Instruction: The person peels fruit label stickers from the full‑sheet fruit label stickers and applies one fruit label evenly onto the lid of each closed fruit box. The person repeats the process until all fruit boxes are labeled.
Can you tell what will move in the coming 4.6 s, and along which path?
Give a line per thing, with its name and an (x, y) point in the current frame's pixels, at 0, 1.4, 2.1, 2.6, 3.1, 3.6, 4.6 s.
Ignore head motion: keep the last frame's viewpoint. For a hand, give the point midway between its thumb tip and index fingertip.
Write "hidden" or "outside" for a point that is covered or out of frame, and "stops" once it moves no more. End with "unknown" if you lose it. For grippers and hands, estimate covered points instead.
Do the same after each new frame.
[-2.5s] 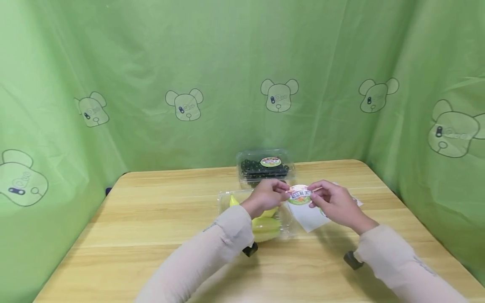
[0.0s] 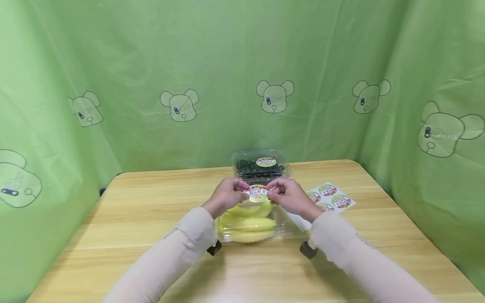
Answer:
oval fruit label sticker: (258, 193) (253, 200) (253, 202) stops
left hand: (261, 193) (257, 200) stops
right hand: (278, 192) (273, 198) (272, 200) stops

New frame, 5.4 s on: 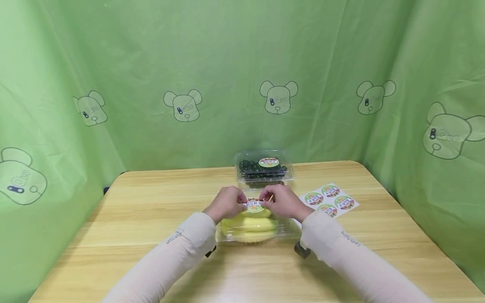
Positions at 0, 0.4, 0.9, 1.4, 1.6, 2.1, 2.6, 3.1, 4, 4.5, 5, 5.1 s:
oval fruit label sticker: (255, 205) (254, 205) (254, 205) (253, 204) (253, 204) (253, 204) (253, 204) (253, 204) (253, 204) (252, 202) (250, 197) (249, 197)
left hand: (259, 206) (258, 205) (258, 205) (252, 192) (237, 185) (220, 200) (229, 207) stops
right hand: (273, 202) (273, 202) (273, 202) (278, 190) (289, 183) (305, 194) (301, 204) (296, 206) (296, 206) (295, 204) (293, 199) (293, 198)

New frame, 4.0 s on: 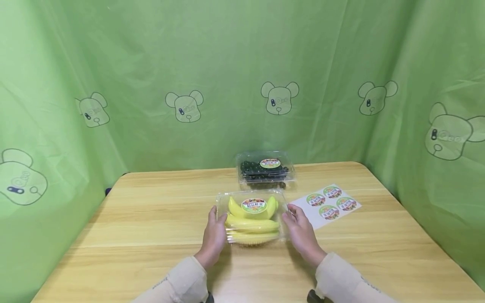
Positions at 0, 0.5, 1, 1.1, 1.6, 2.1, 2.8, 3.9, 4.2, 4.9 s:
oval fruit label sticker: (254, 205) (253, 202) (251, 198) (250, 197) (247, 192) (243, 185) (237, 175) (226, 165) (223, 164) (214, 160)
clear plastic box of bananas: (252, 219) (251, 217) (249, 213) (248, 212) (244, 207) (241, 201) (235, 190) (225, 179) (221, 177) (213, 173)
right hand: (297, 207) (296, 205) (295, 200) (294, 199) (293, 193) (289, 187) (283, 179) (269, 167) (265, 166) (254, 163)

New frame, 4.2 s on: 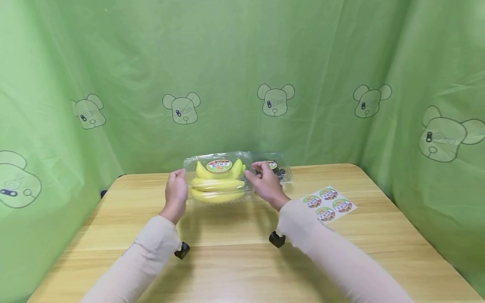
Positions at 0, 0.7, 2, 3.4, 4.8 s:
oval fruit label sticker: (219, 166) (211, 162) (206, 159) (205, 170) (205, 166)
clear plastic box of bananas: (217, 178) (209, 174) (204, 170) (205, 182) (205, 177)
left hand: (196, 169) (186, 166) (190, 171) (191, 181) (193, 178)
right hand: (261, 167) (250, 164) (244, 168) (241, 178) (239, 182)

